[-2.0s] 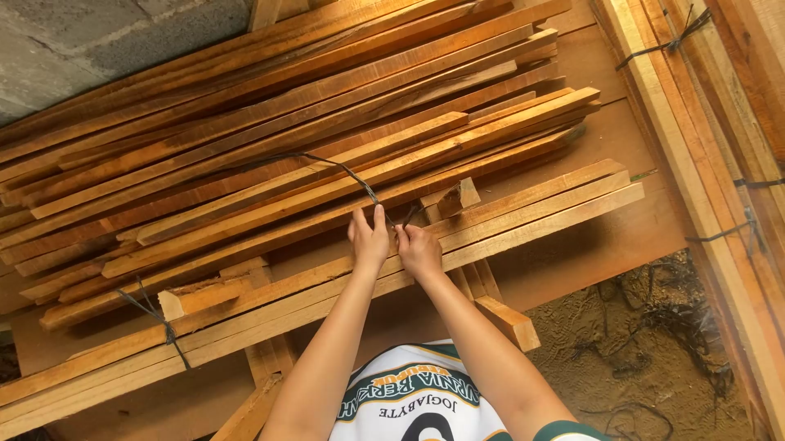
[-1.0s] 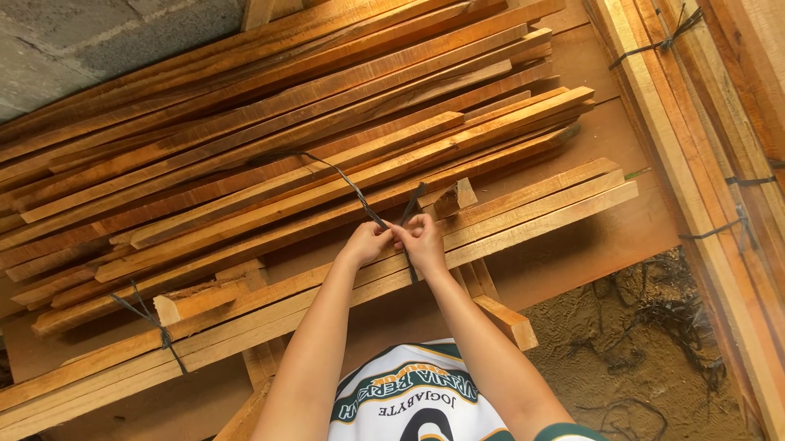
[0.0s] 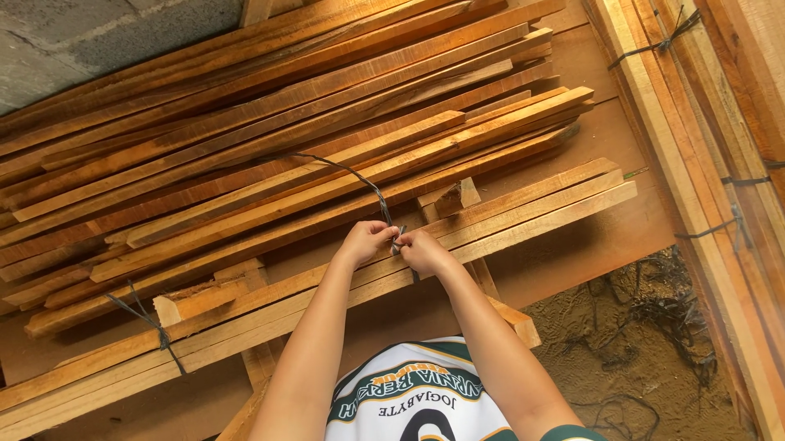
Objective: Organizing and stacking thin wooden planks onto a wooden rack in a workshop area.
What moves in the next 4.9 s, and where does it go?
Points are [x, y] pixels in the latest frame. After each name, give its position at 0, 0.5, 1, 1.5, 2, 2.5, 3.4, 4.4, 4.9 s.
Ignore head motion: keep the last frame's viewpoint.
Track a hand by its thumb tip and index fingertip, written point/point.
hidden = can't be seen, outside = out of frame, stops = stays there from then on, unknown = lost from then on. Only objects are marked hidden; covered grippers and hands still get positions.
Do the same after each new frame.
black plastic tie strap: [392, 228] [388, 226] [381, 223] [373, 214] [372, 211] [391, 218] [387, 216] [388, 220] [389, 225]
left hand: [394, 231]/[393, 237] [392, 228]/[390, 237] [389, 222]/[391, 232] [371, 212]/[379, 217] [368, 206]/[379, 212] [392, 224]/[398, 232] [389, 223]/[396, 228] [390, 223]/[396, 229] [380, 214]/[375, 212]
right hand: [405, 254]/[396, 256] [401, 250]/[395, 243] [396, 239]/[389, 233] [390, 249]/[391, 256] [392, 248]/[392, 256] [390, 250]/[393, 255] [401, 223]/[398, 243] [388, 243]/[392, 259] [387, 240]/[390, 257]

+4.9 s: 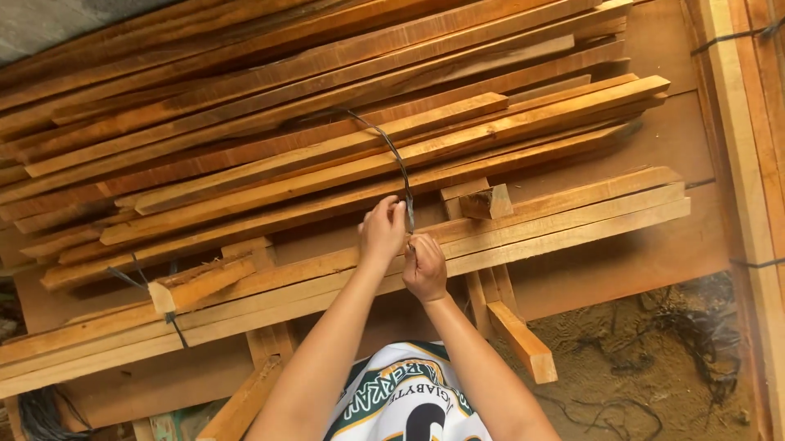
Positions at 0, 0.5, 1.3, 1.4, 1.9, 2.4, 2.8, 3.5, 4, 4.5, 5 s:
black plastic tie strap: [410, 220] [410, 228] [414, 220] [417, 219] [412, 206] [389, 209] [403, 206] [414, 217] [414, 220] stops
left hand: [401, 204]/[396, 199] [400, 292]/[395, 237] [421, 228]/[415, 235] [420, 229]/[418, 232] [415, 207]/[420, 219] [392, 207]/[397, 219] [408, 204]/[410, 214] [391, 233]/[396, 230] [407, 231]/[409, 229] stops
right hand: [406, 242]/[407, 259] [404, 248]/[405, 264] [399, 245]/[402, 255] [397, 244]/[401, 255] [403, 240]/[405, 251] [403, 216]/[416, 206] [405, 229]/[403, 233] [408, 225]/[410, 226] [408, 232]/[419, 222] [417, 231]/[414, 230] [414, 236]/[410, 242]

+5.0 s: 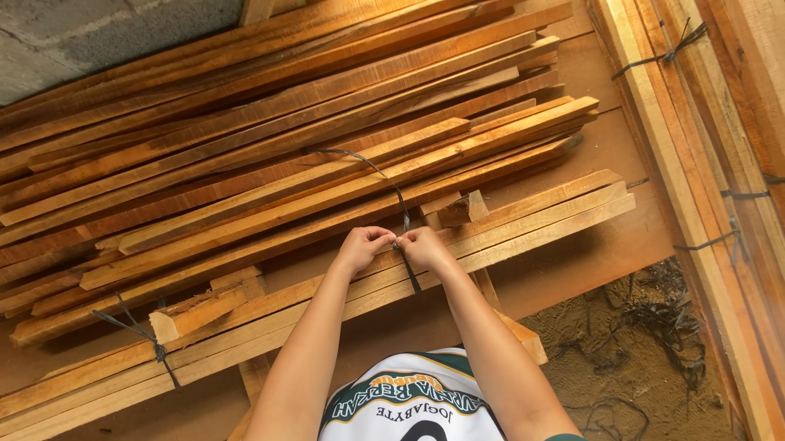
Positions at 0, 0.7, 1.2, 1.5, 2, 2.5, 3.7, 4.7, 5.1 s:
left hand: [391, 240]/[394, 238] [391, 239]/[393, 237] [382, 243]/[384, 243] [381, 239]/[382, 239] [385, 220]/[388, 222] [376, 212]/[375, 215] [374, 208]/[373, 209] [357, 319]/[347, 262] [350, 326]/[332, 275]
right hand: [400, 243]/[397, 249] [396, 245]/[400, 241] [417, 262]/[419, 264] [412, 257]/[412, 257] [412, 243]/[406, 246] [401, 251]/[399, 256] [407, 261]/[419, 238] [391, 305]/[372, 253] [395, 310]/[377, 255]

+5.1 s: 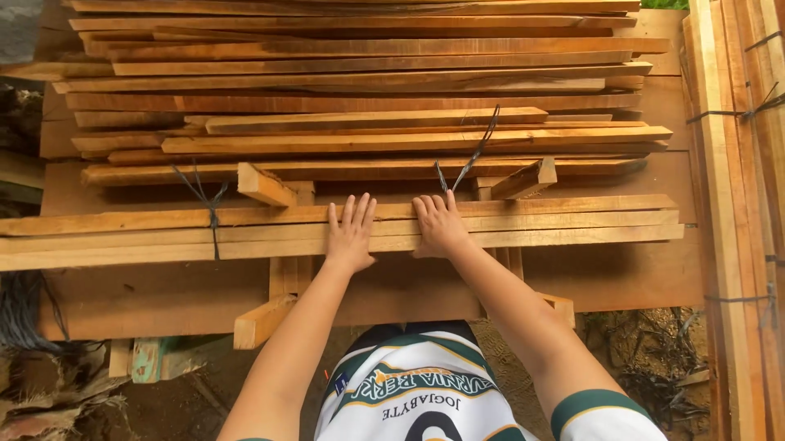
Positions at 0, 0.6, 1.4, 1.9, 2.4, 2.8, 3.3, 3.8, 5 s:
tied bundle of thin wooden planks: [340, 230] [339, 255] [351, 267] [357, 265] [368, 263] [366, 262] [370, 264] [390, 260] [398, 259]
black plastic tie strap: [449, 194] [461, 206] [473, 247] [475, 254] [470, 260] [467, 258] [474, 261] [501, 263] [508, 262]
left hand: [369, 261]/[371, 203] [382, 270]/[372, 226] [374, 276]/[372, 236] [378, 279]/[372, 241] [376, 283]/[371, 243] [372, 281]/[370, 240] [358, 279]/[360, 241] [392, 278]/[391, 240] [388, 280]/[382, 238]
right hand: [417, 256]/[417, 200] [421, 269]/[421, 220] [402, 282]/[413, 238] [406, 282]/[417, 243] [402, 283]/[409, 243] [403, 282]/[409, 246] [410, 281]/[411, 245] [442, 281]/[441, 240] [417, 286]/[430, 243]

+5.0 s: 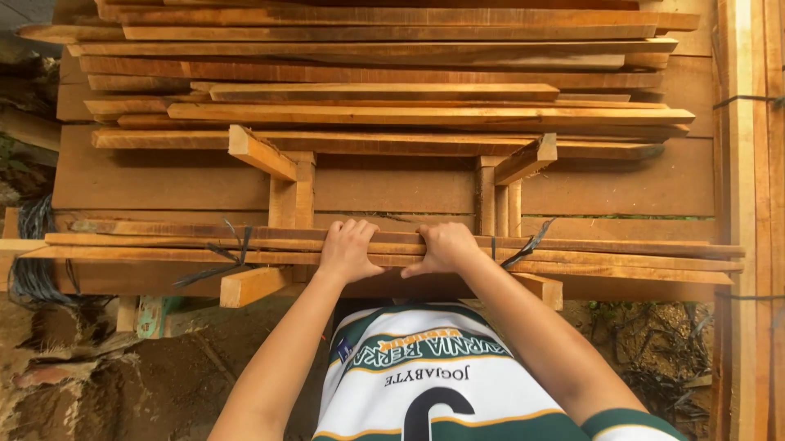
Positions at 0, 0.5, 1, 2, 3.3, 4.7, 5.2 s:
tied bundle of thin wooden planks: [388, 249] [385, 255] [375, 248] [362, 229] [371, 240] [387, 243] [384, 241]
black plastic tie strap: [502, 261] [507, 263] [515, 252] [475, 214] [504, 256] [480, 249] [476, 250]
left hand: [379, 271]/[376, 229] [366, 253]/[383, 266] [379, 236]/[398, 243] [226, 219]/[263, 229] [337, 223]/[348, 243] [443, 262]/[426, 228] [433, 245]/[422, 214]
right hand: [407, 278]/[423, 237] [394, 253]/[412, 251] [398, 239]/[406, 241] [251, 214]/[276, 218] [380, 218]/[410, 228] [481, 219]/[461, 239] [446, 250]/[437, 275]

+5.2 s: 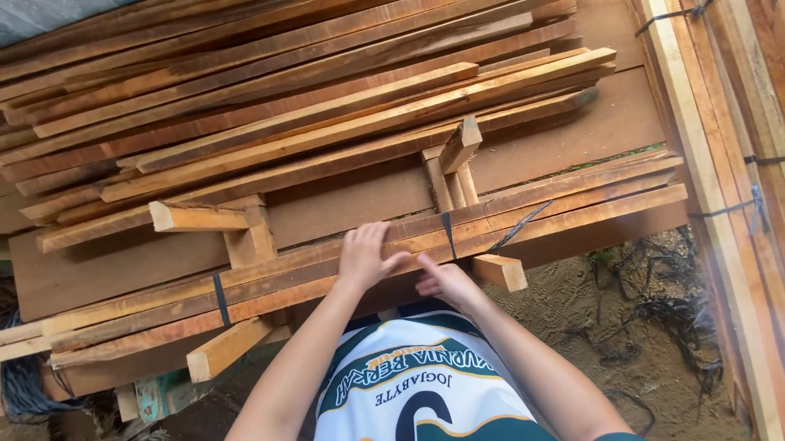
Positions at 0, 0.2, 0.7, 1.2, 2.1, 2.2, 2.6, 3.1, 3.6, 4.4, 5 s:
tied bundle of thin wooden planks: [358, 262] [356, 269] [354, 269] [354, 270] [357, 275] [356, 274] [356, 270] [347, 279] [345, 278] [350, 278] [336, 295]
black plastic tie strap: [453, 247] [452, 253] [447, 254] [449, 261] [513, 262] [517, 256] [457, 250] [449, 263] [451, 264] [454, 256] [430, 286]
left hand: [408, 254]/[390, 224] [344, 252]/[325, 237] [341, 257]/[327, 250] [338, 256]/[327, 253] [326, 310]/[340, 307] [335, 295]/[347, 295] [352, 300]/[352, 290] [358, 308]/[335, 249] [398, 259]/[378, 253] [435, 281]/[418, 244] [249, 376]/[252, 376]
right hand: [422, 255]/[422, 278] [385, 251]/[391, 244] [373, 246]/[389, 240] [372, 249]/[387, 240] [364, 281]/[385, 259] [361, 280]/[383, 253] [374, 293]/[378, 250] [376, 296]/[379, 256] [433, 286]/[430, 288] [459, 228]/[444, 245] [291, 292]/[293, 280]

